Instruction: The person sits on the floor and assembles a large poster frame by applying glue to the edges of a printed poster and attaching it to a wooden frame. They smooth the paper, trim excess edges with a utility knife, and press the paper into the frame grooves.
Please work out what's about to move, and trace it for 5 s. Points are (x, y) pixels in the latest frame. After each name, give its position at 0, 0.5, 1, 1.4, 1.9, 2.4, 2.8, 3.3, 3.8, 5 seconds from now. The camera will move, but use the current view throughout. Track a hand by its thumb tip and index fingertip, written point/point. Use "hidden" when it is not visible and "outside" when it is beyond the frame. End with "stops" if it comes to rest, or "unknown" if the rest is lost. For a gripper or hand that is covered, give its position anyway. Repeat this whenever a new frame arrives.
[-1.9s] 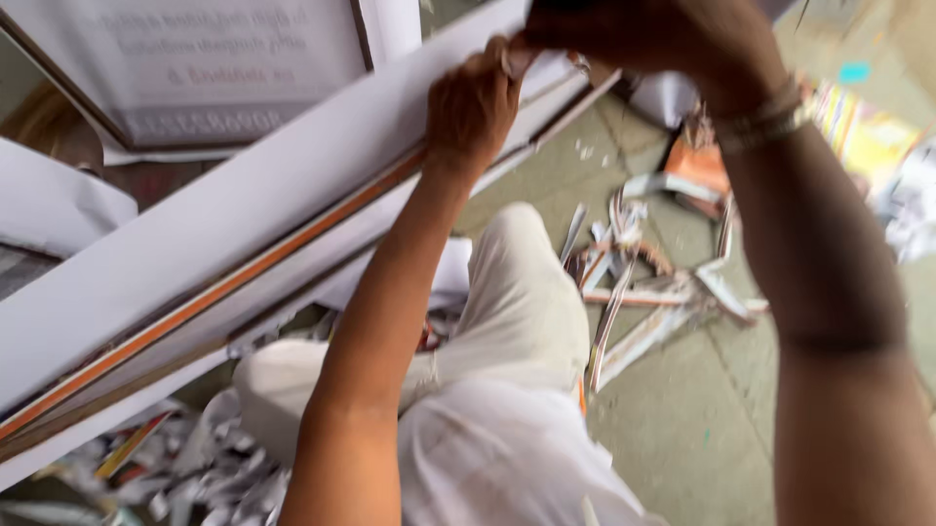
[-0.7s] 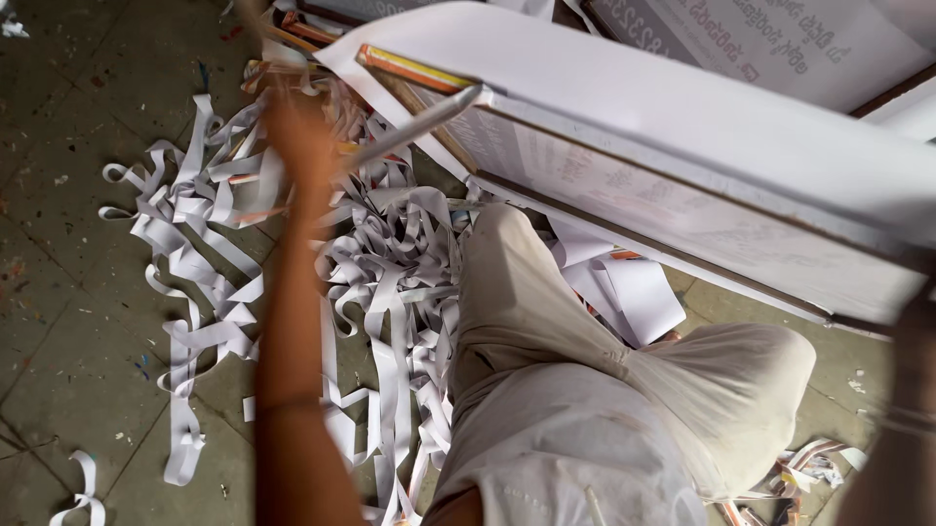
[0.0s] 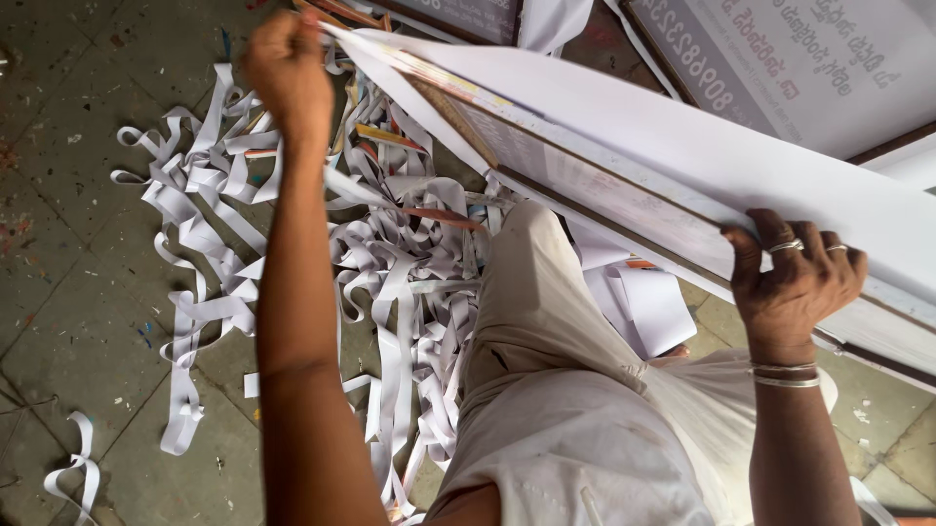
large wooden frame with white printed poster: (658, 205) (672, 204) (697, 207) (738, 222) (758, 220) (767, 207) (781, 198) (772, 192) (742, 185) (826, 222)
small white glue bottle: hidden hidden hidden hidden hidden hidden (874, 417) (918, 343) (846, 160) outside
long orange and white poster strip: (358, 190) (407, 158) (334, 234) (275, 294) stops
left hand: (320, 7)/(320, 42) (372, 84)/(358, 66) (451, 88)/outside (682, 208)/(755, 88) (696, 151)/(701, 101) (699, 104)/(680, 114) (706, 94)/(706, 93) (774, 71)/(734, 74) (779, 78)/(723, 88) (783, 184)/(814, 102)
right hand: (735, 234)/(759, 225) (744, 233)/(763, 220) (736, 210)/(764, 192) (878, 312)/outside outside outside (787, 423)/(839, 371) (922, 370)/(922, 325) (830, 152)/(853, 145) (823, 516)/(868, 487)

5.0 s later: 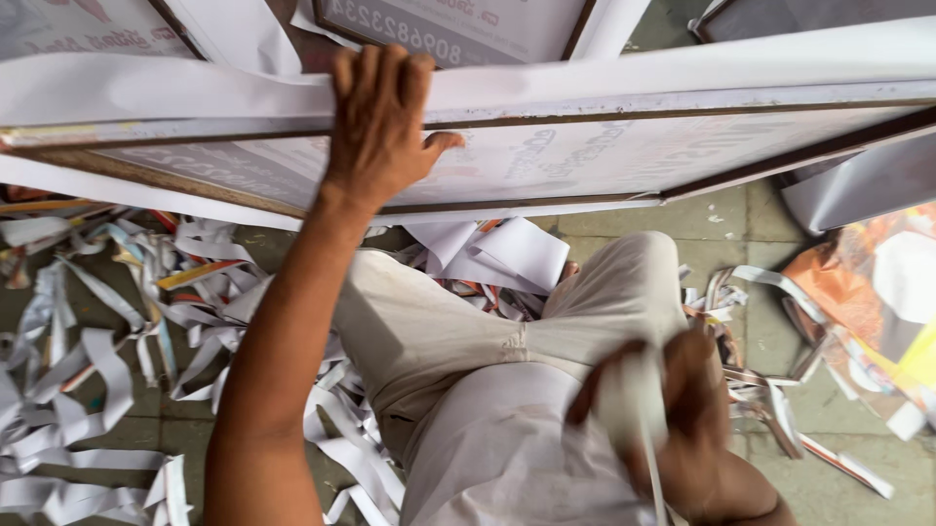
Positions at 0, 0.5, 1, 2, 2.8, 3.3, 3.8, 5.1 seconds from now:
large wooden frame with white printed poster: (505, 146) (500, 133) (509, 125) (522, 138) (527, 138) (477, 140) (483, 142) (520, 151)
left hand: (459, 136)/(415, 70) (434, 108)/(416, 59) (420, 74)/(419, 84) (465, 93)/(432, 55) (516, 51)/(487, 86) (587, 35)/(558, 46) (594, 60)/(569, 26) (545, 131)/(515, 33)
right hand: (607, 400)/(608, 362) (615, 148)/(678, 24) (665, 71)/(662, 80) (635, 102)/(639, 102) (633, 103)/(631, 100) (641, 97)/(637, 88) (610, 16)/outside (547, 21)/(565, 34)

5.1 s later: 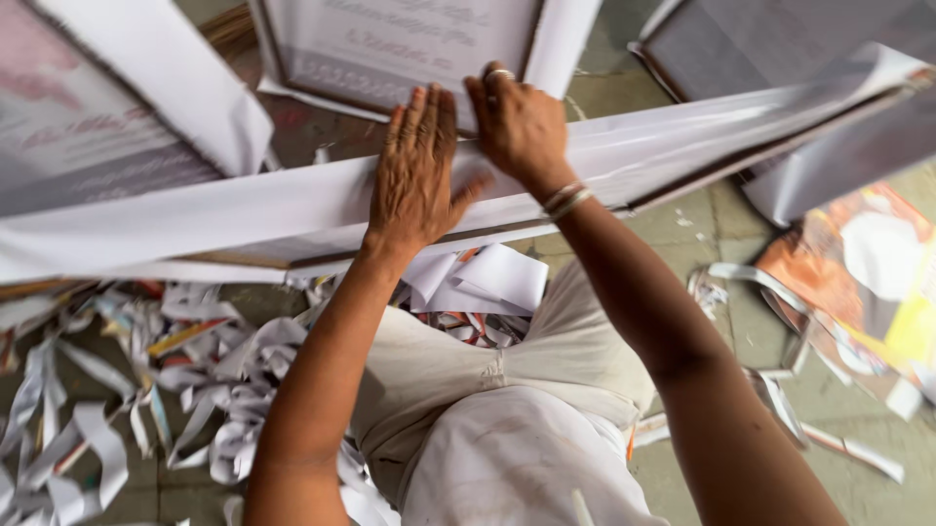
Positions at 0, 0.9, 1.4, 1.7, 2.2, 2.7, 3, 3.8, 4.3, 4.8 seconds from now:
large wooden frame with white printed poster: (461, 197) (473, 214) (414, 213) (427, 205) (414, 214) (417, 212) (416, 223) (468, 193) (466, 193) (479, 197)
small white glue bottle: hidden hidden (392, 495) (307, 222) (204, 219) (438, 166) (465, 165) (303, 103) (300, 97) (409, 66)
left hand: (479, 177)/(439, 97) (202, 221)/(198, 207) (199, 205)/(197, 205) (209, 190)/(211, 198) (215, 188)/(212, 189) (192, 193)/(194, 197) (283, 210)/(238, 162) (306, 184)/(307, 199) (318, 169)/(294, 169) (278, 130)/(259, 157)

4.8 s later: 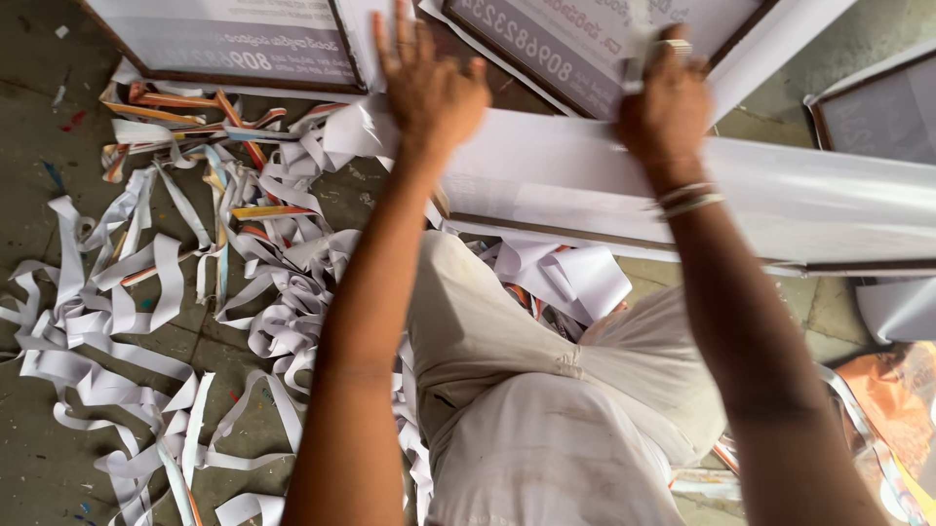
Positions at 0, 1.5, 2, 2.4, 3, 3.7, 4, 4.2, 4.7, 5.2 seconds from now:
large wooden frame with white printed poster: (643, 197) (617, 212) (618, 197) (638, 197) (710, 209) (544, 202) (531, 189) (548, 176) (553, 180) (569, 187)
small white glue bottle: (639, 37) (437, 87) (439, 96) (460, 44) (763, 97) (776, 150) outside (916, 265) (825, 180) outside
left hand: (481, 54)/(444, 74) (384, 124)/(374, 123) (394, 146)/(379, 106) (409, 148)/(396, 140) (569, 163)/(575, 90) (348, 151)/(356, 108) (654, 172)/(667, 156) (711, 123)/(694, 125) (718, 119)/(676, 132) (716, 123)/(667, 139)
right hand: (629, 68)/(657, 40) (434, 84)/(467, 84) (422, 104)/(434, 91) (447, 42)/(469, 38) (768, 110)/(786, 111) (785, 147)/(819, 139) outside (927, 260)/(935, 254) (801, 172)/(828, 166) outside

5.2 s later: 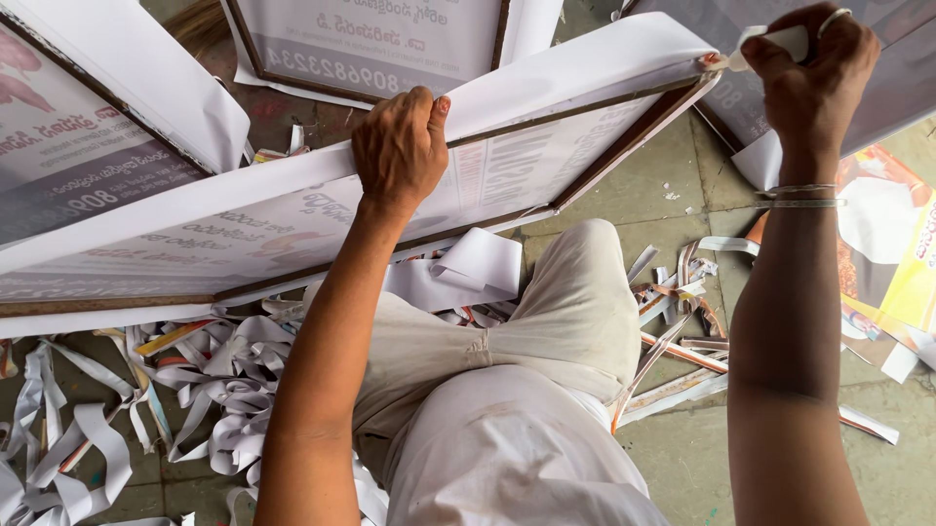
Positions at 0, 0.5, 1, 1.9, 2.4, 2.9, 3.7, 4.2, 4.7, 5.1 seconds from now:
large wooden frame with white printed poster: (358, 205) (375, 202) (359, 210) (353, 220) (383, 209) (388, 193) (372, 204) (368, 211) (376, 211) (391, 208)
small white glue bottle: (772, 47) (647, 313) hidden hidden hidden hidden hidden hidden hidden hidden
left hand: (447, 96)/(423, 125) (525, 101)/(521, 79) (530, 127)/(524, 119) (523, 140)/(531, 133) (548, 121)/(544, 122) (537, 121)/(533, 135) (605, 69)/(578, 111) (590, 98)/(572, 123) (495, 117)/(464, 94) (522, 124)/(499, 84)
right hand: (760, 60)/(771, 46) (684, 318)/(666, 288) (666, 109)/(634, 78) (737, 84)/(749, 40) (650, 126)/(654, 68) (641, 106)/(651, 99) (640, 121)/(646, 109) (608, 42)/(594, 39) (669, 22)/(666, 38) (566, 46)/(564, 34)

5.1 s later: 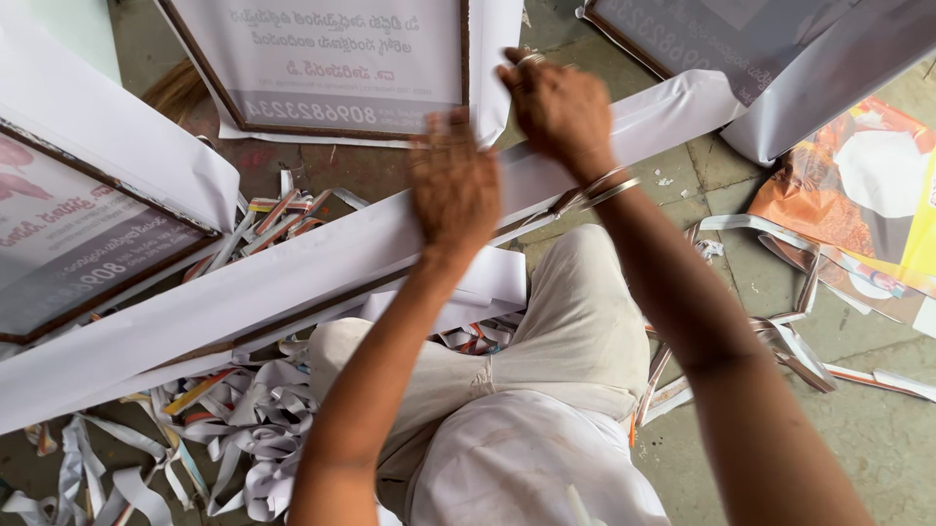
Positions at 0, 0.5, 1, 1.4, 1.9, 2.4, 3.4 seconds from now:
large wooden frame with white printed poster: (373, 256) (381, 254) (428, 279) (428, 285) (440, 272) (396, 259) (365, 269)
small white glue bottle: hidden (655, 430) (799, 232) (760, 193) (810, 219) (830, 267) hidden
left hand: (492, 151)/(462, 113) (685, 107)/(679, 94) (723, 146)/(717, 141) (718, 133)/(724, 149) (752, 179)/(714, 172) (723, 151)/(690, 134) (342, 290)/(279, 224)
right hand: (525, 64)/(522, 51) (712, 358)/(672, 351) (789, 249)/(799, 221) (740, 191)/(772, 177) (803, 221)/(817, 209) (822, 285)/(838, 276) (527, 275)/(535, 230)

